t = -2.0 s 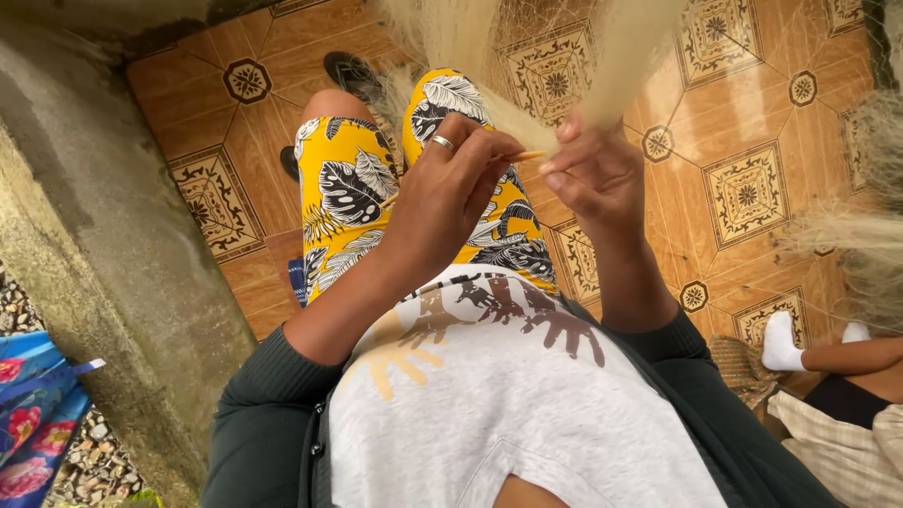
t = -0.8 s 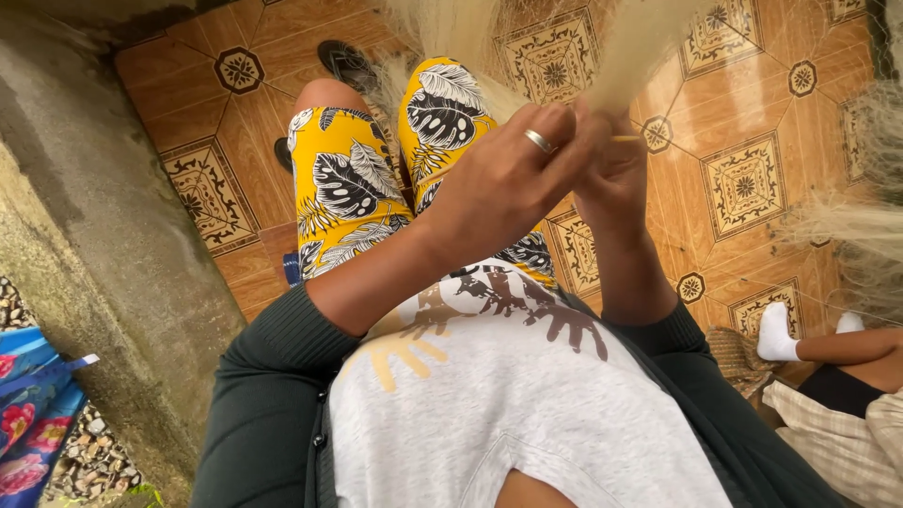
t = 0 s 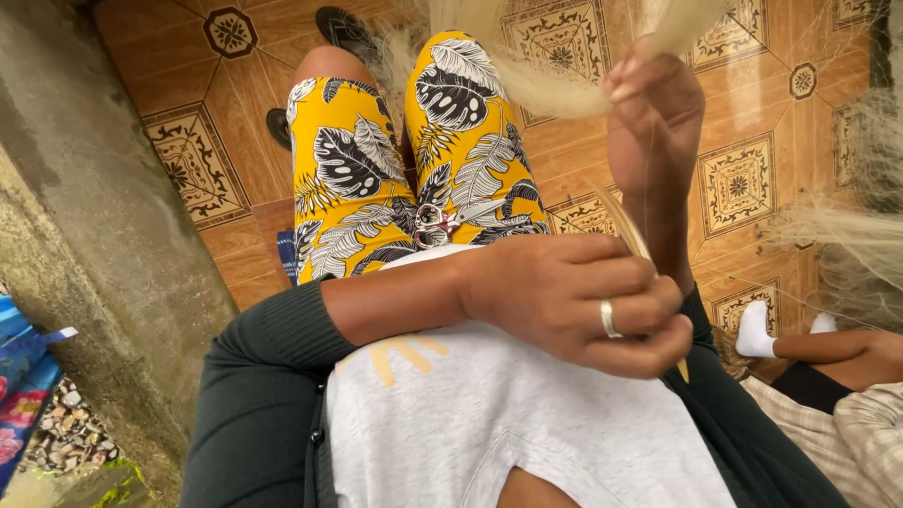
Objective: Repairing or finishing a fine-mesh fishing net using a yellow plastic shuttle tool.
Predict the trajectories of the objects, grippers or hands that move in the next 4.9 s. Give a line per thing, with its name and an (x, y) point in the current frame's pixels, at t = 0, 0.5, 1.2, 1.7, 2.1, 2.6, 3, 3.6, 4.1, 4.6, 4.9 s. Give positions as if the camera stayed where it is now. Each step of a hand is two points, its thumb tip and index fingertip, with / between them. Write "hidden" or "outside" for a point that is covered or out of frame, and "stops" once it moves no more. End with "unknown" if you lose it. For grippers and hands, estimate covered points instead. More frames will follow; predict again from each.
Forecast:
yellow plastic netting shuttle: (642, 261) (570, 206) (487, 142) (564, 181) (545, 175) (511, 165) (488, 217) (452, 199) (456, 199) (503, 200) (491, 104)
pale fine-mesh fishing net: (615, 87) (613, 97) (610, 106) (605, 101) (605, 94) (603, 83) (597, 83) (588, 102) (576, 114) (612, 100) (634, 103)
left hand: (682, 328)/(675, 327) (519, 107)/(560, 102) (562, 132)/(562, 122) (577, 181)/(628, 170) (599, 189)/(622, 186) (522, 183)/(530, 166) (540, 216)/(536, 192) (493, 194)/(502, 200) (519, 199)/(511, 205) (547, 208)/(555, 199) (528, 98)/(550, 90)
right hand: (620, 97)/(628, 96) (637, 97)/(635, 98) (619, 107)/(623, 104) (609, 108)/(616, 106) (606, 95)/(613, 100) (605, 80)/(611, 83) (600, 80)/(606, 83) (575, 105)/(578, 111) (556, 130)/(560, 134) (616, 96)/(628, 96) (663, 96)/(666, 100)

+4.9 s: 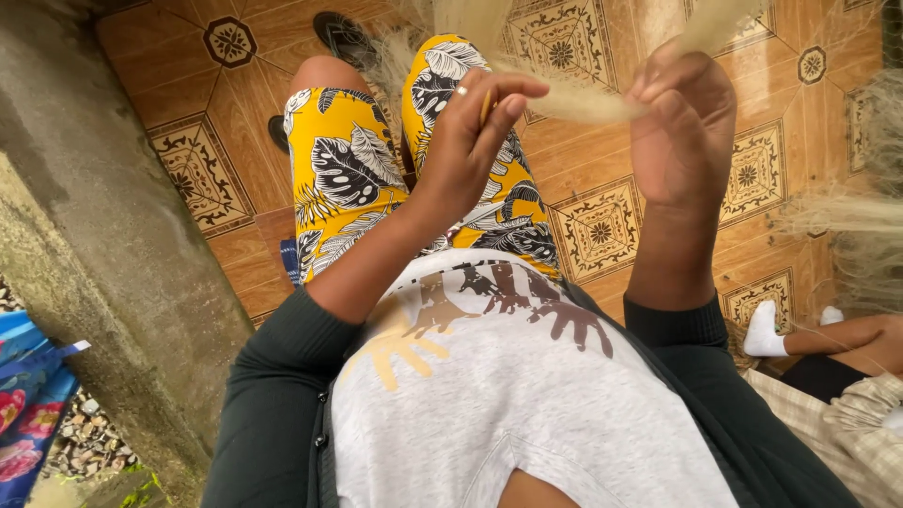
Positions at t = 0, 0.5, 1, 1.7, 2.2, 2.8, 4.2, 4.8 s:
yellow plastic netting shuttle: (485, 110) (530, 85) (502, 80) (501, 69) (501, 64) (504, 67) (525, 67) (560, 62)
pale fine-mesh fishing net: (629, 104) (634, 103) (639, 82) (625, 71) (611, 74) (609, 80) (619, 84) (627, 80)
left hand: (522, 103)/(544, 93) (572, 70)/(587, 45) (536, 65)/(528, 66) (534, 57)/(528, 63) (537, 61)/(531, 71) (541, 63)/(534, 71) (574, 63)/(568, 59) (572, 68)/(572, 47)
right hand: (659, 96)/(663, 101) (663, 97)/(662, 98) (650, 53)/(665, 49) (641, 34)/(637, 55) (631, 45)/(616, 40) (612, 56)/(610, 64) (636, 69)/(633, 74) (650, 68)/(650, 70)

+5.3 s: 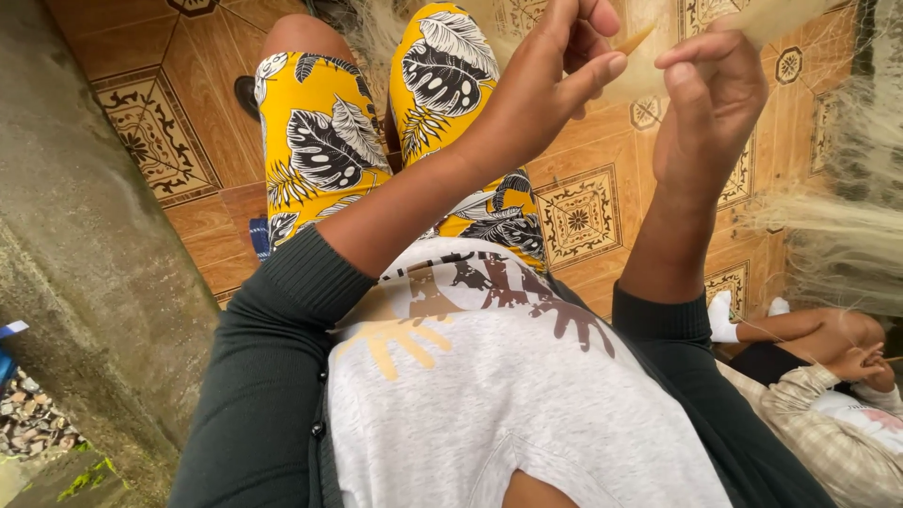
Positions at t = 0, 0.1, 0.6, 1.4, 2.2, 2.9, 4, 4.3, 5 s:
yellow plastic netting shuttle: (607, 59) (610, 53) (594, 61) (545, 60) (548, 67) (564, 67) (549, 137) (535, 131) (593, 161)
pale fine-mesh fishing net: (646, 73) (647, 70) (648, 72) (644, 73) (644, 76) (676, 53) (665, 65) (671, 61) (653, 69)
left hand: (621, 60)/(609, 38) (622, 53)/(613, 32) (611, 61)/(591, 55) (598, 31)/(607, 16) (607, 58)/(622, 41) (639, 70)/(702, 71) (593, 124)/(592, 58) (571, 138)/(562, 38) (640, 148)/(673, 115)
right hand: (673, 63)/(670, 69) (674, 64)/(671, 68) (674, 58)/(673, 61) (664, 65)/(662, 68) (658, 67)/(657, 72) (647, 58)/(652, 70) (696, 31)/(695, 36) (699, 33)/(713, 39) (679, 58)/(688, 52)

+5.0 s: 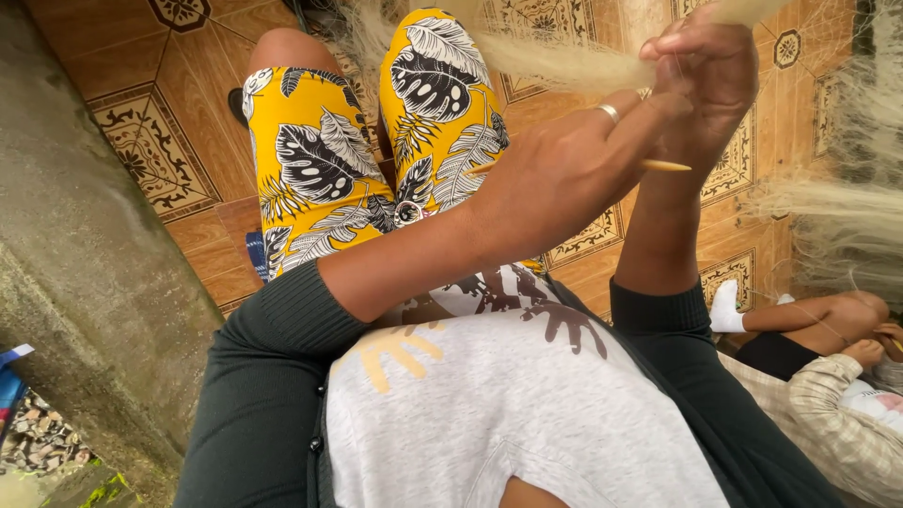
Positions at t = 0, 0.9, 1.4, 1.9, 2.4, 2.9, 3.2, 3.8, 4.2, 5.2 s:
yellow plastic netting shuttle: (581, 165) (522, 130) (542, 149) (548, 167) (544, 119) (518, 71) (529, 62) outside (564, 7) (556, 59)
pale fine-mesh fishing net: (638, 71) (657, 65) (662, 70) (648, 77) (647, 79) (643, 92) (640, 96) (639, 101) (663, 94) (633, 92)
left hand: (628, 150)/(659, 117) (568, 108)/(562, 105) (583, 131)/(577, 128) (586, 153)/(580, 151) (591, 115)/(575, 120) (544, 3)/(542, 29) (580, 12)/outside (620, 5)/outside (605, 20)/(585, 28) (610, 59)/(597, 36)
right hand: (663, 59)/(672, 52) (703, 20)/(698, 19) (692, 10)/outside (670, 26)/(700, 4) (671, 45)/(693, 59) (671, 56)/(688, 73) (661, 59)/(676, 79) (657, 71)/(662, 92) (683, 55)/(677, 73) (640, 45)/(638, 41)

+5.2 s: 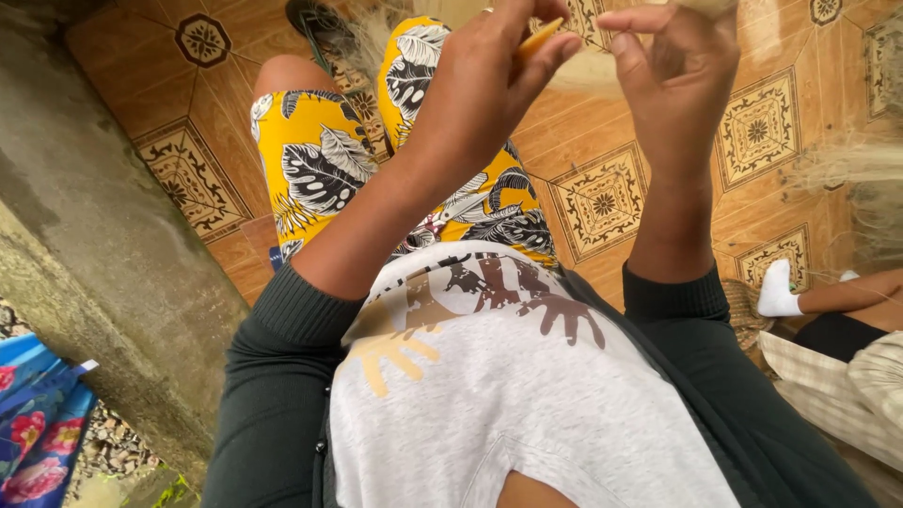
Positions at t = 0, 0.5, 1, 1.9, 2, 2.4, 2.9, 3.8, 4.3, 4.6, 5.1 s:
yellow plastic netting shuttle: (525, 51) (555, 103) (554, 78) (530, 93) (532, 90) (532, 9) outside (473, 23) (474, 23) (474, 20) (480, 39)
pale fine-mesh fishing net: (610, 73) (620, 74) (637, 75) (654, 65) (658, 58) (659, 60) (654, 82) (638, 34) (639, 39) (631, 39) (629, 46)
left hand: (578, 44)/(562, 23) (557, 95)/(563, 94) (581, 63)/(558, 66) (576, 66)/(565, 65) (575, 63)/(569, 58) outside/(549, 7) outside (507, 13)/(499, 22) (509, 16)/(500, 23) (507, 12)/(498, 20) (509, 31)/(501, 35)
right hand: (615, 25)/(611, 22) (632, 27)/(628, 19) (680, 22)/(664, 37) (683, 8)/(679, 3) (700, 8)/(695, 21) (715, 4)/outside (707, 27)/(715, 24) outside outside outside/(760, 2) outside/(621, 23)

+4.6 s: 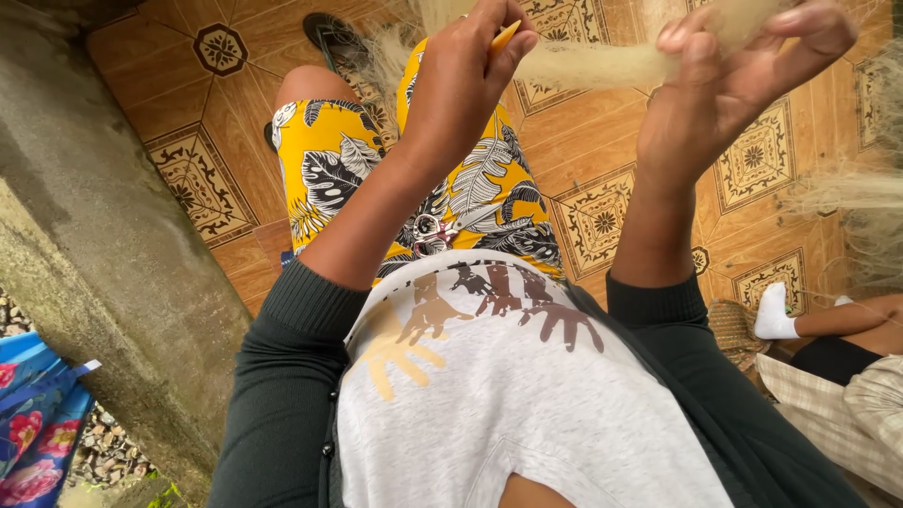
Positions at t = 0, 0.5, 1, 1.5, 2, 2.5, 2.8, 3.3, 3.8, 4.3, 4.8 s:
yellow plastic netting shuttle: (499, 41) (504, 58) (514, 65) (520, 68) (549, 23) (557, 38) (539, 55) (543, 53) (522, 37) (503, 38) (536, 58)
pale fine-mesh fishing net: (649, 63) (645, 70) (644, 85) (653, 83) (663, 94) (671, 92) (669, 82) (655, 90) (667, 85) (668, 78) (661, 82)
left hand: (531, 35)/(522, 42) (532, 52)/(524, 56) (537, 60)/(532, 58) (547, 61)/(540, 46) (585, 20)/(554, 33) (586, 29)/(552, 42) (556, 47)/(559, 35) (571, 45)/(559, 52) (551, 36)/(542, 47) (533, 38)/(524, 51) (553, 54)/(555, 46)
right hand: (709, 21)/(771, 35) (672, 22)/(639, 49) (675, 66)/(652, 66) (696, 42)/(664, 53) (696, 58)/(673, 55) (707, 54)/(687, 52) (709, 32)/(676, 49) (672, 48)/(671, 31) (710, 46)/(705, 59) (725, 25)/(716, 47) (702, 34)/(681, 46)

